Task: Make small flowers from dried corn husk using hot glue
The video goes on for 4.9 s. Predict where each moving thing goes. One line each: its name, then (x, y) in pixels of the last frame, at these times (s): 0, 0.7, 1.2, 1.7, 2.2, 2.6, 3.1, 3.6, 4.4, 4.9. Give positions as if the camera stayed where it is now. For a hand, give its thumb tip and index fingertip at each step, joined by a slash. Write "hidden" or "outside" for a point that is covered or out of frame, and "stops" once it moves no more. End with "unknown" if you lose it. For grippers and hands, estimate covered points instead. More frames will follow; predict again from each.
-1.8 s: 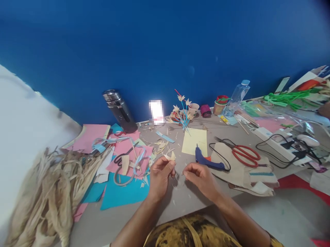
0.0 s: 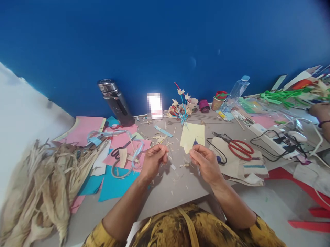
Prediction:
small corn husk flower: (188, 151) (187, 153) (186, 149) (180, 150) (178, 151) (174, 151) (181, 155) (175, 154) (176, 152) (174, 156)
left hand: (167, 147)/(167, 153) (180, 161)/(179, 162) (183, 164)/(179, 172) (176, 155)/(176, 153) (177, 155)/(176, 158) (175, 155)/(173, 157) (179, 159)/(178, 162) (155, 142)/(157, 143) (165, 141)/(160, 142) (174, 156)/(169, 159)
right hand: (190, 150)/(192, 156) (190, 155)/(191, 162) (189, 150)/(190, 157) (183, 150)/(183, 157) (180, 152)/(182, 161) (183, 152)/(180, 156) (185, 152)/(186, 158) (179, 152)/(180, 157) (178, 145)/(178, 151) (173, 151)/(177, 158)

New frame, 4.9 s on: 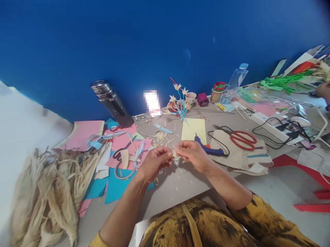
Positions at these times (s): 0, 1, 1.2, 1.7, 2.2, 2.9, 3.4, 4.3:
small corn husk flower: (175, 154) (165, 154) (162, 154) (153, 161) (153, 164) (149, 159) (146, 157) (165, 165)
left hand: (174, 153)/(171, 157) (163, 159)/(164, 156) (157, 160)/(159, 156) (154, 166)/(153, 170) (155, 167)/(153, 171) (149, 161)/(148, 166) (148, 159)/(146, 163) (166, 170)/(162, 171)
right hand: (173, 149)/(178, 155) (165, 150)/(170, 156) (161, 151)/(169, 157) (149, 164)/(157, 167) (167, 134)/(166, 134) (164, 133)/(164, 133) (157, 137)/(155, 137) (167, 166)/(172, 170)

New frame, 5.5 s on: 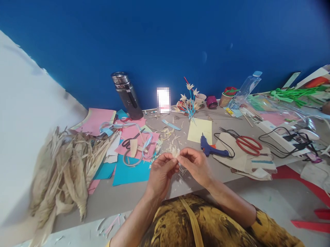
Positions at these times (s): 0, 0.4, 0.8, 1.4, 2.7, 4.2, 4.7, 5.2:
small corn husk flower: (176, 154) (176, 154) (174, 152) (175, 152) (176, 154) (181, 144) (188, 144) (189, 146)
blue hot glue gun: (209, 148) (209, 148) (209, 148) (209, 148) (209, 148) (216, 153) (215, 164) (216, 165)
left hand: (179, 159)/(175, 161) (179, 160)/(175, 162) (176, 156)/(173, 161) (176, 157)/(174, 162) (179, 157)/(176, 162) (183, 149)/(178, 150) (189, 149)/(186, 149) (191, 150)/(187, 151)
right hand: (178, 157)/(179, 161) (178, 157)/(180, 162) (179, 154)/(179, 160) (177, 155)/(178, 161) (185, 153)/(186, 158) (219, 166)/(214, 157) (214, 174)/(211, 168) (214, 175)/(213, 170)

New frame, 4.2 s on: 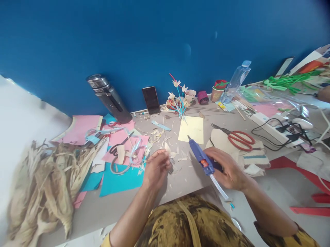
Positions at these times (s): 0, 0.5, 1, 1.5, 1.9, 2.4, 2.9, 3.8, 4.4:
small corn husk flower: (168, 148) (175, 147) (176, 149) (176, 149) (176, 149) (163, 149) (155, 153) (168, 157) (174, 158)
blue hot glue gun: (202, 157) (199, 170) (200, 171) (201, 173) (200, 173) (201, 147) stops
left hand: (169, 153)/(165, 155) (176, 152)/(174, 152) (178, 154)/(175, 154) (178, 154)/(174, 154) (177, 154)/(173, 154) (165, 154)/(160, 158) (156, 158)/(152, 162) (171, 162)/(167, 164) (174, 161)/(172, 165)
right hand: (207, 169)/(202, 159) (201, 178)/(199, 172) (202, 179)/(201, 174) (203, 181)/(202, 175) (203, 182)/(201, 177) (204, 153)/(204, 146) (181, 148)/(180, 147) (179, 154)/(173, 157) (176, 157)/(178, 165)

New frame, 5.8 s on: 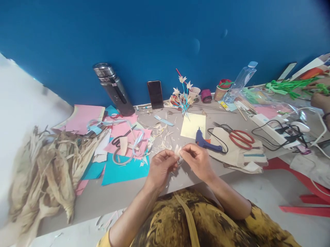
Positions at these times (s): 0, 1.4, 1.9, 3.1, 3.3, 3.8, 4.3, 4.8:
left hand: (181, 156)/(176, 158) (174, 151)/(179, 158) (176, 154)/(177, 159) (180, 155)/(178, 163) stops

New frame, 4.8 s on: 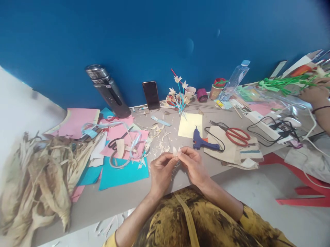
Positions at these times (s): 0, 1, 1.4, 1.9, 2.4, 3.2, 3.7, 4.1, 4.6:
small corn husk flower: (176, 152) (174, 148) (171, 149) (175, 150) (180, 153) (173, 148) (181, 148) (179, 147) (174, 145)
left hand: (178, 157)/(178, 159) (173, 153)/(171, 154) (172, 152)/(170, 157) (176, 155)/(173, 158) (181, 159)/(179, 162) (175, 151)/(173, 156) (182, 152)/(181, 156) (183, 152)/(179, 155) (179, 150)/(174, 152)
right hand: (178, 152)/(178, 157) (175, 148)/(177, 153) (173, 153)/(174, 157) (176, 154)/(177, 157) (181, 157)/(183, 157) (201, 144)/(199, 137) (189, 153)/(186, 144) (190, 153)/(184, 155) (187, 154)/(180, 148)

